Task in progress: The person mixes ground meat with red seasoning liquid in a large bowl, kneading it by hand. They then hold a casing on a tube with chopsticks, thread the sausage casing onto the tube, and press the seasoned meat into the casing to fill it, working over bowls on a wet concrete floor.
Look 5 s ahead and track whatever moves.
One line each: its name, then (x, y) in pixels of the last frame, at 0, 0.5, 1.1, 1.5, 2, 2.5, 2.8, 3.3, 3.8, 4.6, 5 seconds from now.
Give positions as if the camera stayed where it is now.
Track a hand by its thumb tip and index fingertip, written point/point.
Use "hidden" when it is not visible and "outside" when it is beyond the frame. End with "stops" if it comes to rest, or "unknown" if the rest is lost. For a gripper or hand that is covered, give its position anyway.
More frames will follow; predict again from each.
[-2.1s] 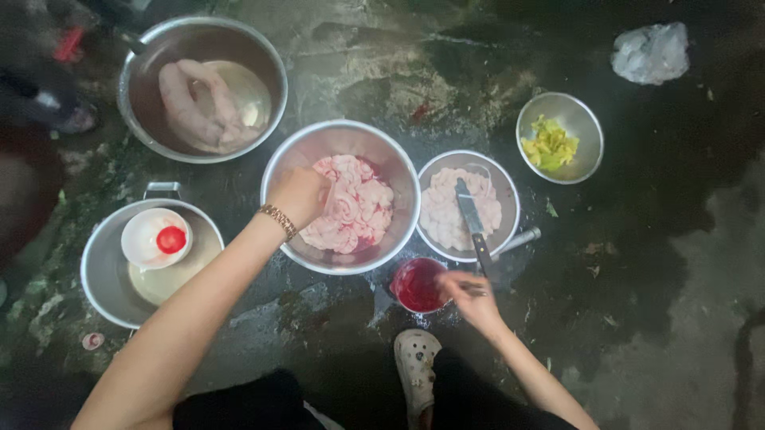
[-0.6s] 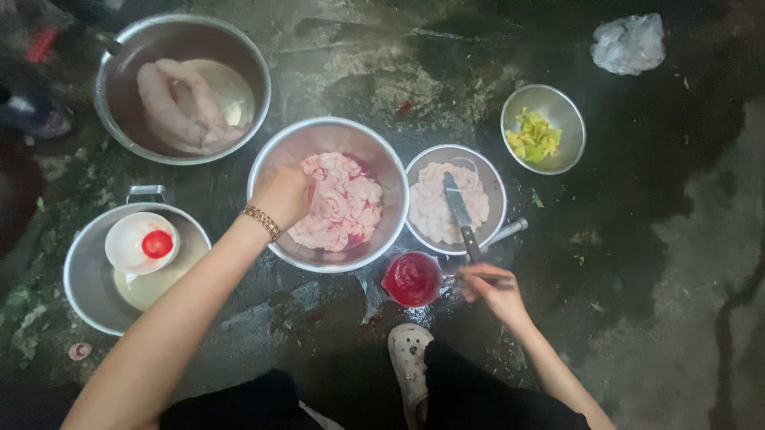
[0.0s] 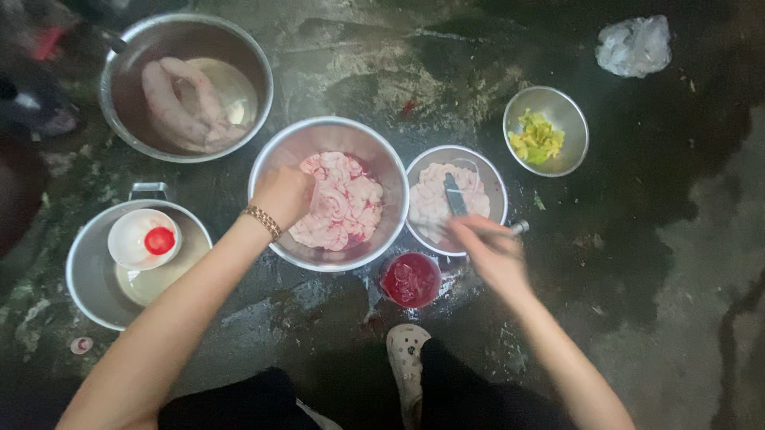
pink plastic measuring jug: (411, 281) (411, 281) (421, 265) (391, 187) (375, 167) (376, 158) stops
pair of metal chopsticks: (460, 228) (402, 223) stops
pale intestine sausage casing: (316, 191) (321, 198) (328, 191) (334, 183) (320, 207) (324, 203) (325, 204) (327, 204) (331, 204) (339, 209) (340, 212)
left hand: (307, 192)/(309, 194) (312, 199)/(311, 201) (318, 199)/(317, 197) (325, 192)/(323, 185) (311, 183)/(305, 171) (322, 171)/(305, 162) (319, 167)/(306, 159) (316, 189)/(304, 166) (305, 164)/(302, 158) (306, 179)/(302, 162) (304, 171)/(299, 157)
right hand: (459, 233)/(451, 226) (436, 267)/(446, 259) (449, 257)/(444, 265) (422, 179)/(435, 190) (384, 145)/(408, 155) (378, 135)/(402, 138) (381, 131)/(404, 137) (378, 130)/(404, 139) (373, 127)/(400, 131) (371, 127)/(405, 131) (365, 125)/(402, 127)

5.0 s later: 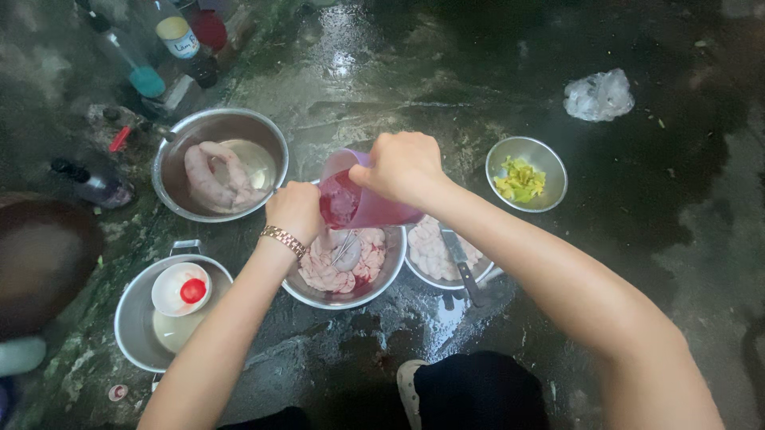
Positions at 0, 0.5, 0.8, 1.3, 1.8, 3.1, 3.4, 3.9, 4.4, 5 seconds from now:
pink plastic measuring jug: (365, 195) (363, 186) (362, 178) (361, 170) (362, 164) (358, 154) (355, 146) stops
left hand: (312, 219)/(308, 208) (307, 201)/(307, 196) (307, 201)/(302, 192) (303, 192)/(299, 185) (297, 177)/(298, 175) (299, 180)/(294, 173) (294, 167)/(293, 165) stops
right hand: (355, 175)/(387, 174) (352, 161)/(382, 156) (348, 154)/(378, 148) (342, 144)/(374, 135) (342, 135)/(371, 128) (332, 124)/(359, 117) (328, 114)/(357, 104) (324, 116)/(355, 100) (326, 113)/(352, 97) (319, 119)/(343, 100)

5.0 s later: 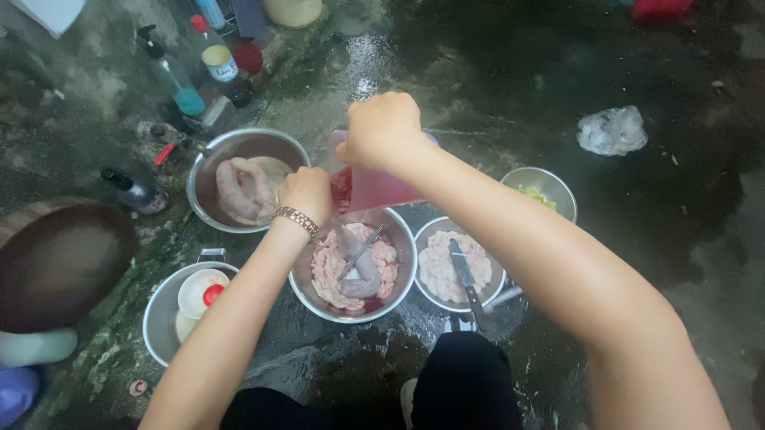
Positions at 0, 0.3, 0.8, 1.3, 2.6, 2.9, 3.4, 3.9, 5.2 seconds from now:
pink plastic measuring jug: (378, 177) (375, 174) (373, 174) (373, 173) (371, 169) (371, 167) (371, 163) (364, 164) (410, 177)
pale intestine sausage casing: (365, 264) (365, 263) (364, 262) (364, 260) (362, 261) (363, 262) (363, 263) (363, 263) (359, 245)
left hand: (319, 190)/(319, 189) (320, 191)/(318, 190) (324, 202)/(319, 196) (322, 198)/(319, 195) (329, 210)/(320, 201) (326, 207)/(322, 203) (332, 204)/(325, 201) (331, 204)/(322, 203) (308, 249)/(309, 244)
right hand: (347, 151)/(369, 135) (343, 150)/(362, 135) (342, 152)/(356, 138) (340, 153)/(355, 139) (332, 158)/(335, 145) (329, 165)/(332, 149) (317, 159)/(322, 154) (308, 164)/(313, 160) (417, 175)/(417, 192)

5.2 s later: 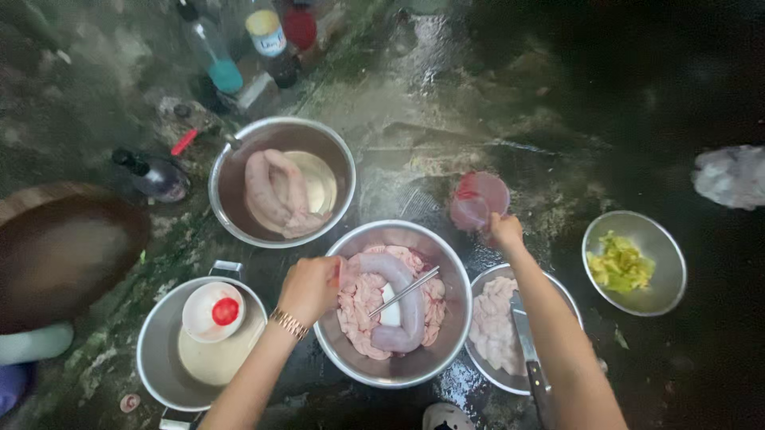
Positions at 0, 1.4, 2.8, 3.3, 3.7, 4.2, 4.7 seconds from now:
pale intestine sausage casing: (404, 287) (397, 292) (404, 281) (404, 291) (383, 261) stops
left hand: (341, 282)/(343, 274) (336, 240)/(331, 231) (387, 362)/(379, 338) (427, 363)/(412, 349) (435, 323)/(403, 302) (442, 301)/(430, 281) (393, 339)/(405, 334)
right hand: (487, 200)/(482, 219) (330, 245)/(323, 249) (417, 172)/(419, 191) (316, 233)/(321, 245) (323, 232)/(325, 244) (307, 282)/(319, 287) (343, 294)/(337, 298)

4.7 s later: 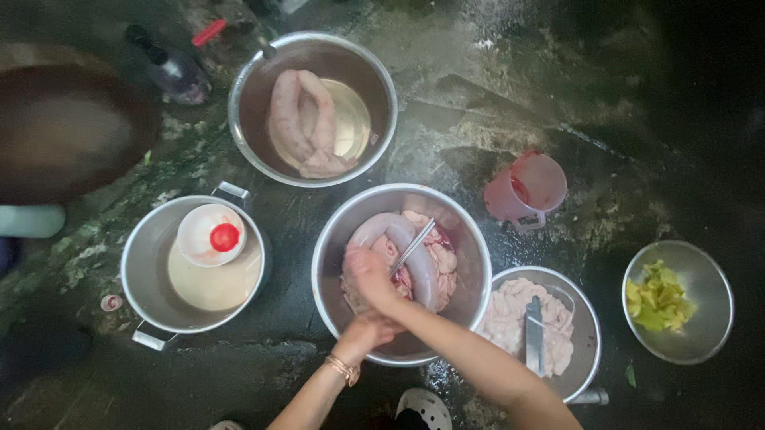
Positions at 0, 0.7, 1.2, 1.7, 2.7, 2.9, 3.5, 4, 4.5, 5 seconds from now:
thin white string: (565, 295) (565, 295) (565, 295) (565, 295) (565, 295) (565, 295) (582, 312) (589, 320) (459, 294) (422, 290)
left hand: (390, 314)/(403, 312) (390, 272)/(408, 265) (388, 275)/(382, 283) (385, 277)/(374, 284) (371, 275)/(375, 290) (374, 277)/(374, 293) (362, 281)/(362, 299) (361, 278)/(356, 302) (361, 276)/(362, 300) (364, 278)/(370, 289)
right hand: (351, 255)/(342, 257) (402, 261)/(397, 277) (363, 326)/(366, 327) (358, 343)/(364, 343) (400, 334)/(391, 322) (461, 294)/(450, 281) (587, 320)/(588, 320) (594, 314)/(591, 313) (465, 293)/(461, 289) (378, 296)/(377, 296)

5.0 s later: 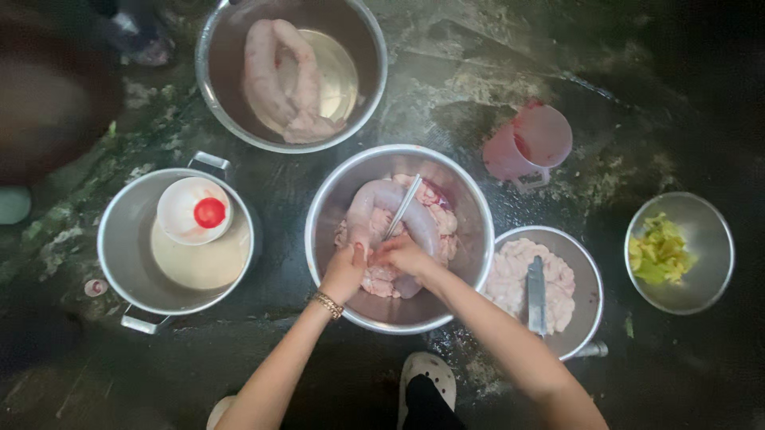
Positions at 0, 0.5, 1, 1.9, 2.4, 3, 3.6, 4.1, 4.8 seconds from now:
thin white string: (419, 253) (384, 252) (377, 243) (380, 254) (523, 232) (535, 290) stops
left hand: (360, 245)/(366, 255) (349, 237)/(357, 256) (381, 255)/(379, 251) (376, 259)/(374, 263) (375, 258)/(374, 264) (372, 258)/(368, 266) (370, 256)/(369, 263) (371, 258)/(369, 266) (355, 257)/(355, 257)
right hand: (374, 262)/(373, 262) (402, 259)/(396, 256) (391, 255)/(385, 255) (389, 262)/(386, 257) (553, 233)/(548, 230) (551, 272)/(548, 260) (406, 264)/(401, 259) (370, 255)/(371, 257) (372, 258)/(375, 262)

